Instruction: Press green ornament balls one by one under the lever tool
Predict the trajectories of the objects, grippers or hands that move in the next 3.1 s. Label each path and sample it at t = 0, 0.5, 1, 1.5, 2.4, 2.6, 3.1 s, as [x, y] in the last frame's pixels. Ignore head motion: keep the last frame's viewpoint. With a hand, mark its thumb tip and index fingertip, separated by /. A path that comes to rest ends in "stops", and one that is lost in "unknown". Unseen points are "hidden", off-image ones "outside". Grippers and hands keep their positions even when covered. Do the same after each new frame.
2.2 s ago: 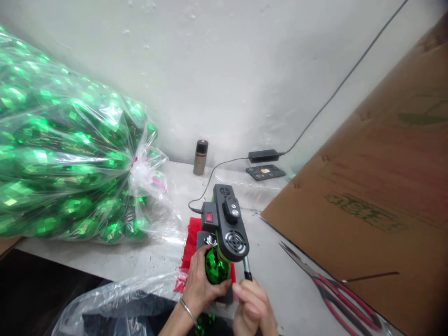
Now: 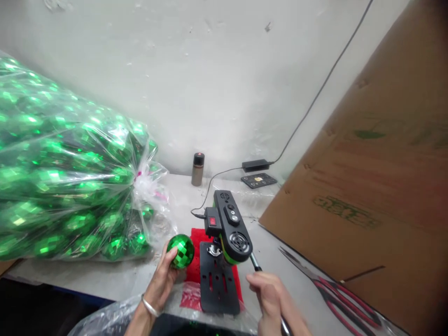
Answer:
green faceted ornament ball: [181, 251] [193, 259] [205, 264] [213, 270] [221, 279] stops
black-handled press lever: hidden [273, 287] [276, 289] [276, 291] [270, 299] stops
left hand: [178, 244]/[179, 240] [191, 253]/[187, 246] [205, 264]/[189, 248] [218, 279]/[200, 255] [225, 289]/[210, 261] stops

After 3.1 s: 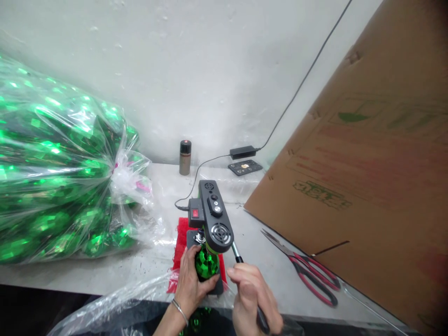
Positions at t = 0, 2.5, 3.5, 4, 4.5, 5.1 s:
large clear bag of green ornaments: [62, 168] [62, 168] outside outside [54, 171] [54, 171]
black-handled press lever: [248, 284] [247, 270] stops
left hand: [210, 272]/[198, 248] [61, 239]/[9, 261] [58, 226]/[31, 235] [20, 226]/outside [68, 244]/[41, 239] [134, 201]/[145, 184]
right hand: [242, 280]/[225, 276] [122, 227]/[131, 207] [135, 195]/[134, 199] [132, 196]/[135, 196] [138, 237]/[150, 212] [146, 264]/[134, 246]

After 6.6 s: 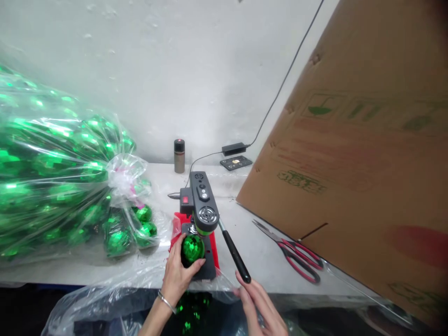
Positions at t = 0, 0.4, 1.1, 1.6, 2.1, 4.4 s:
green faceted ornament ball: [193, 249] [199, 251] [200, 251] [201, 252] [202, 252] hidden
left hand: [198, 256]/[184, 234] [202, 259]/[193, 235] [207, 263]/[194, 236] [207, 264]/[196, 236] [206, 264]/[196, 236] [177, 270]/[178, 250]
right hand: [241, 293]/[231, 280] [245, 295]/[236, 281] [230, 259]/[219, 265] [233, 258]/[218, 267] [234, 259]/[224, 281] [228, 244]/[223, 269]

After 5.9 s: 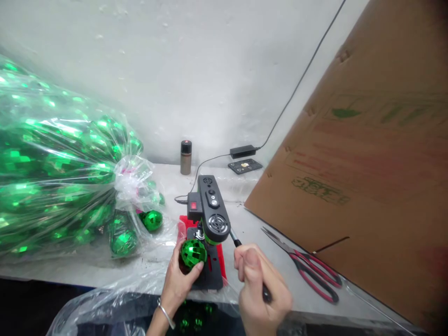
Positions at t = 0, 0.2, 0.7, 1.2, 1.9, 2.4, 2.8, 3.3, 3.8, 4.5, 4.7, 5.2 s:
green faceted ornament ball: [193, 256] [200, 256] [205, 256] [207, 259] [207, 259] [206, 258] [207, 259] [208, 259] stops
black-handled press lever: [250, 265] [250, 265] [250, 267] [247, 273] [246, 273] [246, 273] [245, 274] [246, 273] [243, 267] [244, 268] [241, 269] [245, 273]
left hand: [198, 260]/[186, 240] [202, 267]/[192, 240] [211, 269]/[200, 239] [212, 272]/[204, 241] stops
right hand: [243, 253]/[236, 279] [242, 256]/[238, 281] [243, 256]/[239, 282] [242, 269]/[236, 294] [243, 271]/[235, 293] [244, 271]/[234, 293] [243, 271]/[235, 295] [247, 271]/[236, 297] [248, 271]/[234, 297] [249, 272]/[231, 294] [249, 276]/[232, 296] [247, 268]/[236, 296]

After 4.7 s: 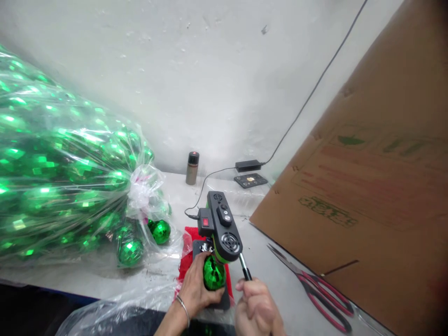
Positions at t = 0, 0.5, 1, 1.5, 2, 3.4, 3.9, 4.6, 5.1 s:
green faceted ornament ball: [161, 231] [161, 231] [161, 231] [167, 226] [198, 267] [216, 273] stops
black-handled press lever: [255, 290] [260, 295] [259, 285] [264, 291] [266, 287] [262, 292] stops
left hand: [218, 290]/[211, 255] [218, 289]/[211, 252] [175, 284]/[181, 266] [170, 234]/[164, 215] [199, 268]/[189, 251] [218, 289]/[209, 256] [217, 289]/[209, 256] [218, 288]/[211, 259] [218, 288]/[209, 256]
right hand: [264, 299]/[245, 320] [264, 290]/[251, 320] [259, 281]/[250, 311] [261, 279]/[254, 311] [260, 274]/[254, 301] [266, 288]/[256, 321] [265, 286]/[257, 321] [266, 289]/[255, 322] [268, 290]/[255, 321]

